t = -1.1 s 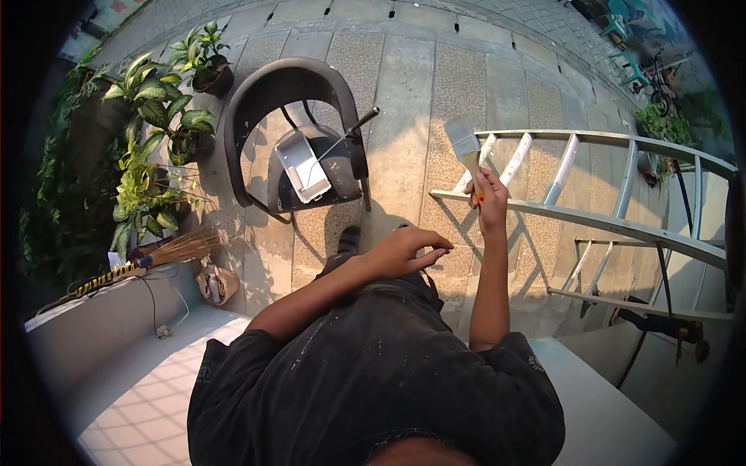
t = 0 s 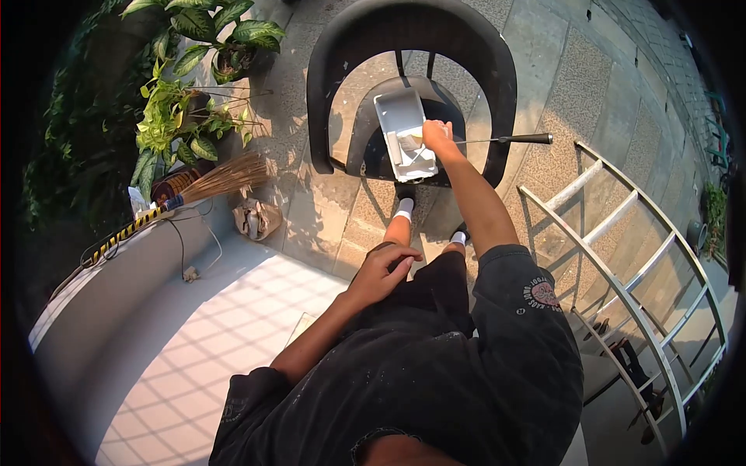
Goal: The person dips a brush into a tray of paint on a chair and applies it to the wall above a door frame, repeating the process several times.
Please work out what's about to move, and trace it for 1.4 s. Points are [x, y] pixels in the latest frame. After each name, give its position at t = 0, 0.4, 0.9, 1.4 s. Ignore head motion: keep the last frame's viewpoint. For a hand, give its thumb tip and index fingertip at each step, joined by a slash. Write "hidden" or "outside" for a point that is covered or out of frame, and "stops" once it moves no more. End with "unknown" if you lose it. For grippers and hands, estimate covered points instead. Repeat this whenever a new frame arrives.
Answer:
left hand: [410, 260]/[418, 255] [405, 251]/[413, 248] [484, 278]/[489, 274] [579, 341]/[579, 336]
right hand: [429, 135]/[427, 135] [434, 135]/[433, 135] [470, 198]/[468, 187] [570, 301]/[570, 289]

